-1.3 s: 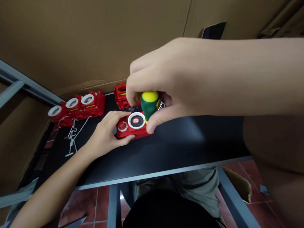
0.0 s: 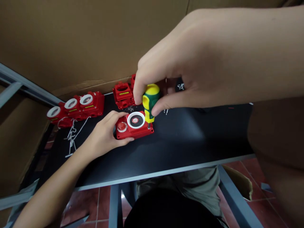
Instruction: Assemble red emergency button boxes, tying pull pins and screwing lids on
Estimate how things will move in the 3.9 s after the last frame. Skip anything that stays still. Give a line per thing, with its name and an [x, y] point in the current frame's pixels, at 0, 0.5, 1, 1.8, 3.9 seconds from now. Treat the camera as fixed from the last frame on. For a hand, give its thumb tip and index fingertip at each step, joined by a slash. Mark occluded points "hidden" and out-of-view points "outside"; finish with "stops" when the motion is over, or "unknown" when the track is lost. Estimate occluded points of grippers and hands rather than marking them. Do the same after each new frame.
right hand: [142, 111]/[140, 101] [137, 122]/[141, 94] [134, 118]/[143, 100] [131, 108]/[153, 94] [132, 114]/[145, 87]

